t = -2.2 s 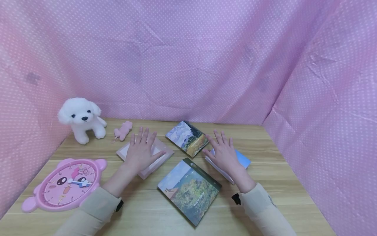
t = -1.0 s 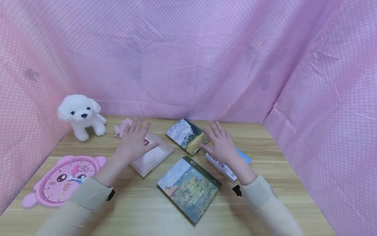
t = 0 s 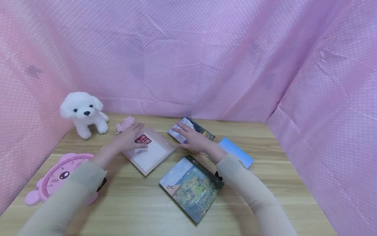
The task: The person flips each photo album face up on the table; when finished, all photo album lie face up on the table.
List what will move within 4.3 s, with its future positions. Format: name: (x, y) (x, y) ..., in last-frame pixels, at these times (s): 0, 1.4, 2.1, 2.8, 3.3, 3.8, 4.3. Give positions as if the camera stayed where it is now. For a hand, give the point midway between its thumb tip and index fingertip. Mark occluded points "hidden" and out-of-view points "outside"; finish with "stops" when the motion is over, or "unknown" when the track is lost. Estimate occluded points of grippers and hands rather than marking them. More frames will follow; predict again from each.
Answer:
pale pink photo album with red emblem: (147, 150) (148, 151) (152, 150) (159, 139) (159, 136) (157, 134) (154, 139)
left hand: (142, 135) (145, 138) (148, 131) (146, 122) (142, 121) (140, 122) (138, 126)
right hand: (172, 138) (165, 147) (167, 145) (167, 140) (165, 140) (160, 144) (159, 149)

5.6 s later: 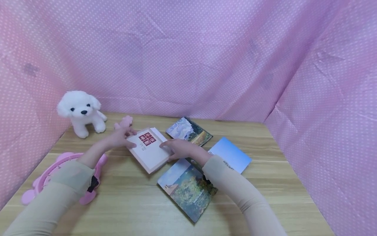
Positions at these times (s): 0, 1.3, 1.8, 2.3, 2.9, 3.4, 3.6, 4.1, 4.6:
left hand: (133, 141) (145, 129) (162, 122) (174, 123) (179, 129) (176, 130) (176, 130) (176, 127) (179, 121)
right hand: (161, 155) (180, 140) (197, 132) (206, 133) (205, 134) (205, 134) (204, 134) (205, 133) (207, 131)

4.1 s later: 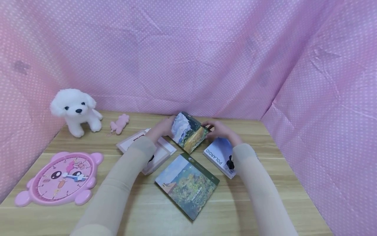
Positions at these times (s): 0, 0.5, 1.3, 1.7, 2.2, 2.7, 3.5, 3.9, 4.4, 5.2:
small photo album with wheat field painting: (190, 132) (189, 132) (190, 130) (192, 125) (193, 122) (190, 124) (184, 128) (183, 130) stops
left hand: (173, 126) (176, 119) (178, 112) (179, 109) (178, 109) (174, 112) (168, 115) (168, 122) (168, 125) (167, 130)
right hand: (203, 131) (204, 130) (204, 126) (206, 122) (203, 122) (199, 126) (196, 135) (194, 139) (192, 142) (189, 142)

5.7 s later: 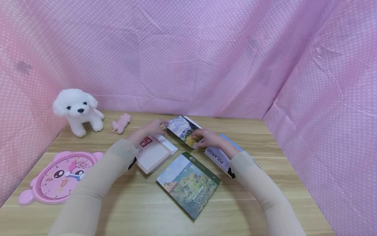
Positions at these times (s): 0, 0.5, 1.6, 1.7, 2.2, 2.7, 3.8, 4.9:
large green photo album with garden painting: (188, 184) (188, 184) (188, 184) (188, 184) (189, 185) (190, 184) (193, 177) (202, 164)
left hand: (166, 129) (171, 134) (183, 165) (184, 166) (182, 165) (182, 160) (180, 151) (185, 145)
right hand: (191, 142) (197, 144) (207, 182) (207, 182) (207, 182) (208, 180) (210, 176) (214, 172)

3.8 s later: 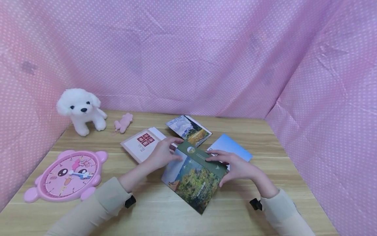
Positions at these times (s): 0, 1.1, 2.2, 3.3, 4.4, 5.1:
large green photo album with garden painting: (194, 176) (204, 163) (194, 169) (192, 176) (190, 184) (190, 185)
left hand: (182, 151) (186, 144) (178, 154) (170, 163) (169, 178) (173, 162)
right hand: (212, 175) (216, 171) (205, 182) (199, 191) (197, 200) (210, 185)

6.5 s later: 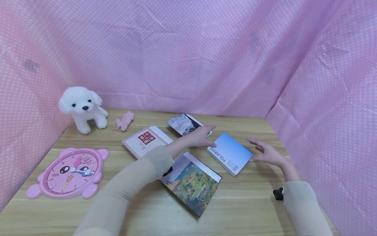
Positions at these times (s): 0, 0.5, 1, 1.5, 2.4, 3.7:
blue Polaroid photo album: (230, 153) (230, 153) (230, 153) (230, 152) (229, 152) (233, 146)
left hand: (216, 136) (217, 145) (216, 146) (216, 144) (219, 137) (218, 137)

